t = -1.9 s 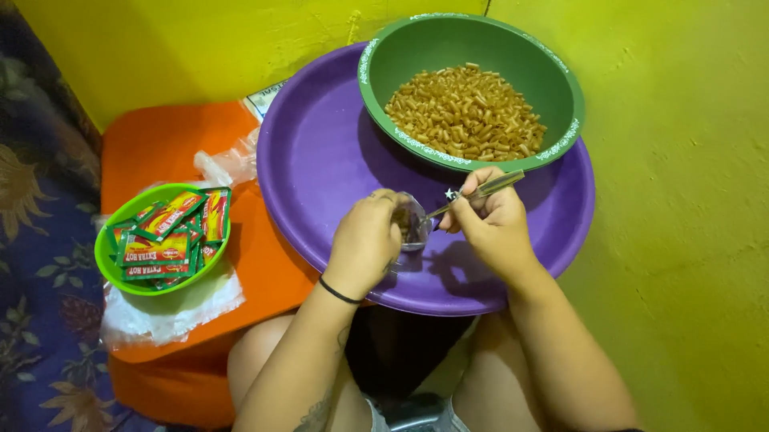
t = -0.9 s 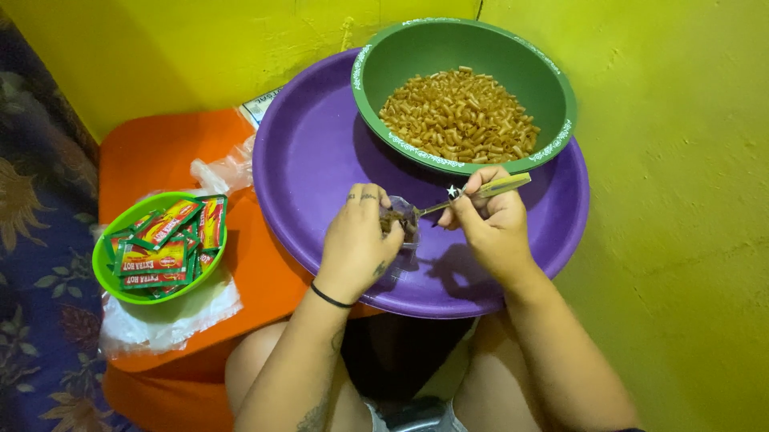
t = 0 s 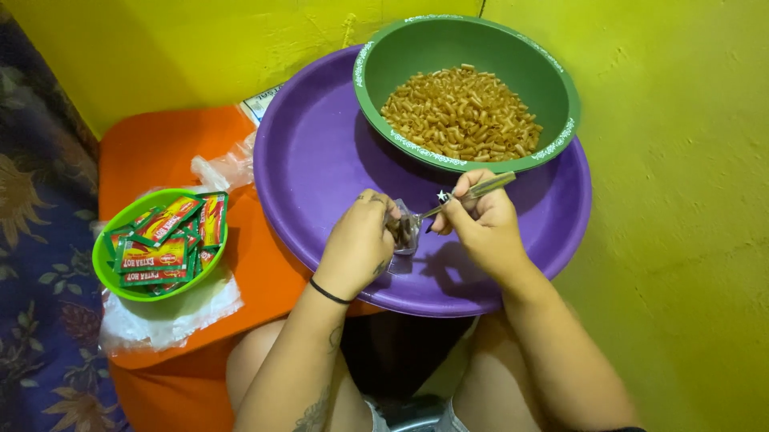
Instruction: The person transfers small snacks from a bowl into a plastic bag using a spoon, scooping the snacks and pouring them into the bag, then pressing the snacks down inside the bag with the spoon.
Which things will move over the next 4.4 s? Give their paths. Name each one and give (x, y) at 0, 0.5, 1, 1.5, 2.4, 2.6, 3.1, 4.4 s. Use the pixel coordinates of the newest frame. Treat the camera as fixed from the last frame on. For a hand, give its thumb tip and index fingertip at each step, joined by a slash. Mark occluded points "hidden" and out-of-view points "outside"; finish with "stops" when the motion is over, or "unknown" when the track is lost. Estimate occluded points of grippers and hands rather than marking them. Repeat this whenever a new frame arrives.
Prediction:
metal spoon: (454, 202) (455, 200) (460, 197) (463, 197) (478, 194) (494, 186) (479, 223) (470, 233)
small clear plastic snack bag: (404, 230) (402, 231) (403, 229) (410, 234) (418, 224) (417, 224) (416, 227) (408, 239)
left hand: (382, 233)/(395, 219) (379, 228)/(396, 204) (384, 234)/(404, 209) (398, 230)/(395, 215) (406, 224)/(383, 194) (398, 223)/(390, 209) (395, 219)/(383, 211) (390, 236)/(383, 219)
right hand: (447, 199)/(459, 191) (450, 198)/(461, 189) (454, 194)/(467, 186) (455, 195)/(469, 187) (472, 191)/(485, 183) (488, 184)/(505, 174) (447, 216)/(439, 206) (428, 251)/(436, 233)

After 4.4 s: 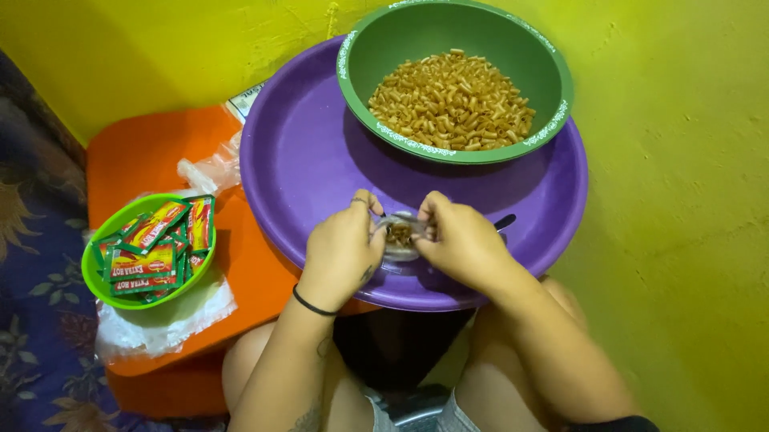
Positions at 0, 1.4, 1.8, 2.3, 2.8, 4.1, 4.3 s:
metal spoon: (463, 227) (438, 224) (442, 208) (448, 207) (457, 197) (515, 113) (512, 127)
small clear plastic snack bag: (400, 236) (404, 229) (414, 225) stops
left hand: (381, 233)/(373, 216) (384, 235)/(396, 208) (383, 226)/(406, 208) (380, 226)/(406, 203) (403, 218)/(389, 205) (408, 223)/(401, 213) (399, 217)/(376, 186)
right hand: (421, 247)/(428, 229) (425, 240)/(425, 218) (445, 227)/(432, 218) (445, 228)/(428, 214) (438, 200)/(436, 200) (531, 109)/(527, 115) (542, 115)/(531, 125)

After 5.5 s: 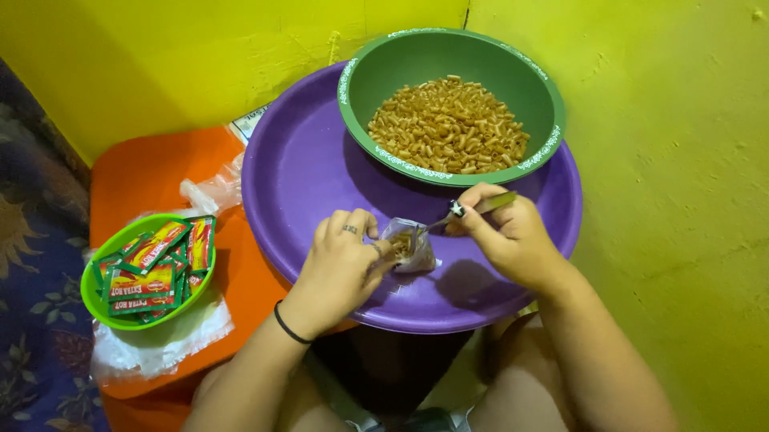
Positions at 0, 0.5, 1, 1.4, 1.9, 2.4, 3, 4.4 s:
left hand: (387, 267)/(384, 256) (383, 263)/(378, 248) (392, 265)/(392, 249) (388, 261)/(392, 246) (377, 255)/(381, 246) (392, 271)/(386, 242) stops
right hand: (458, 211)/(455, 220) (462, 202)/(460, 211) (450, 206)/(449, 218) (456, 200)/(456, 212) (465, 197)/(465, 210) (460, 201)/(457, 215) (449, 208)/(449, 222) (452, 213)/(453, 228)

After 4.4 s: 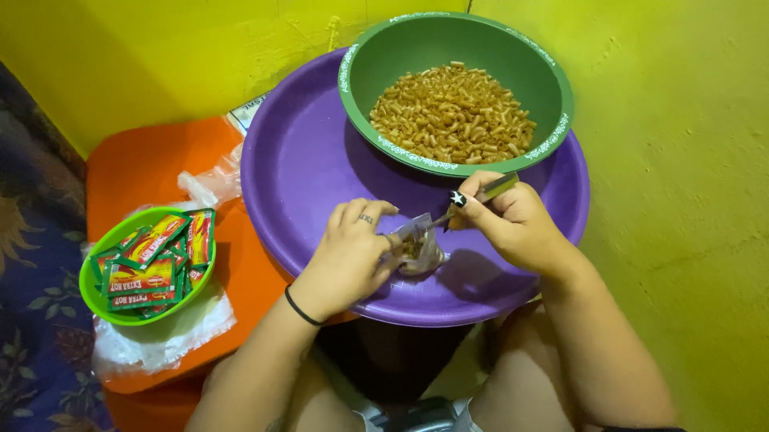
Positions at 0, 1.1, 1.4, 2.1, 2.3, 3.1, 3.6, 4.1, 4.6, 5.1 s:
left hand: (394, 260)/(394, 248) (401, 273)/(398, 247) (389, 256)/(386, 234) (389, 255)/(386, 240) (390, 260)/(391, 249) (392, 260)/(394, 249) (388, 259)/(385, 249) (384, 255)/(383, 243) (401, 269)/(398, 240) (396, 259)/(395, 246)
right hand: (457, 202)/(458, 217) (462, 196)/(459, 208) (468, 189)/(465, 207) (470, 192)/(468, 207) (453, 204)/(454, 219) (453, 202)/(452, 216) (464, 193)/(463, 210) (467, 188)/(464, 205) (456, 194)/(454, 210) (455, 196)/(454, 212)

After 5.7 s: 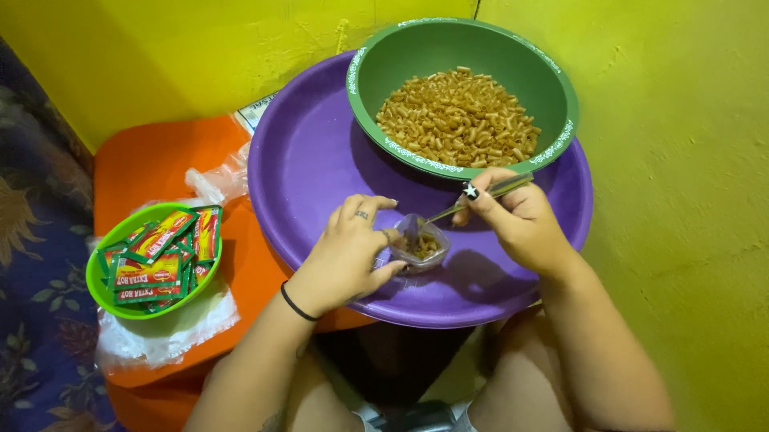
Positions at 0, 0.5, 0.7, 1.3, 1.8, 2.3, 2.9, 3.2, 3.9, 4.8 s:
left hand: (396, 267)/(393, 248) (386, 261)/(387, 248) (386, 262)/(385, 242) (397, 254)/(398, 246) (396, 259)/(393, 248) (400, 270)/(398, 250) (417, 271)/(395, 210) (413, 273)/(386, 193) (410, 274)/(401, 199) (414, 271)/(404, 198)
right hand: (465, 191)/(462, 208) (457, 202)/(458, 217) (465, 196)/(464, 213) (462, 199)/(461, 213) (471, 193)/(470, 209) (465, 190)/(463, 207) (451, 205)/(450, 217) (463, 201)/(462, 214) (454, 200)/(453, 215) (447, 203)/(448, 216)

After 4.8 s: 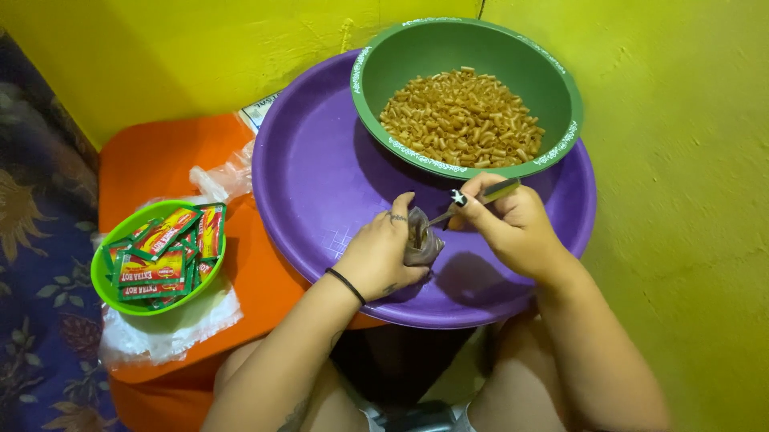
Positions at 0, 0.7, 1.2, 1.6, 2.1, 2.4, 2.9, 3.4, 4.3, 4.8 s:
right hand: (451, 201)/(452, 215) (463, 196)/(462, 210) (456, 198)/(457, 215) (454, 200)/(454, 216) (458, 194)/(458, 213) (463, 194)/(463, 210) (458, 199)/(458, 215) (476, 191)/(473, 202) (463, 197)/(465, 207) (462, 196)/(464, 210)

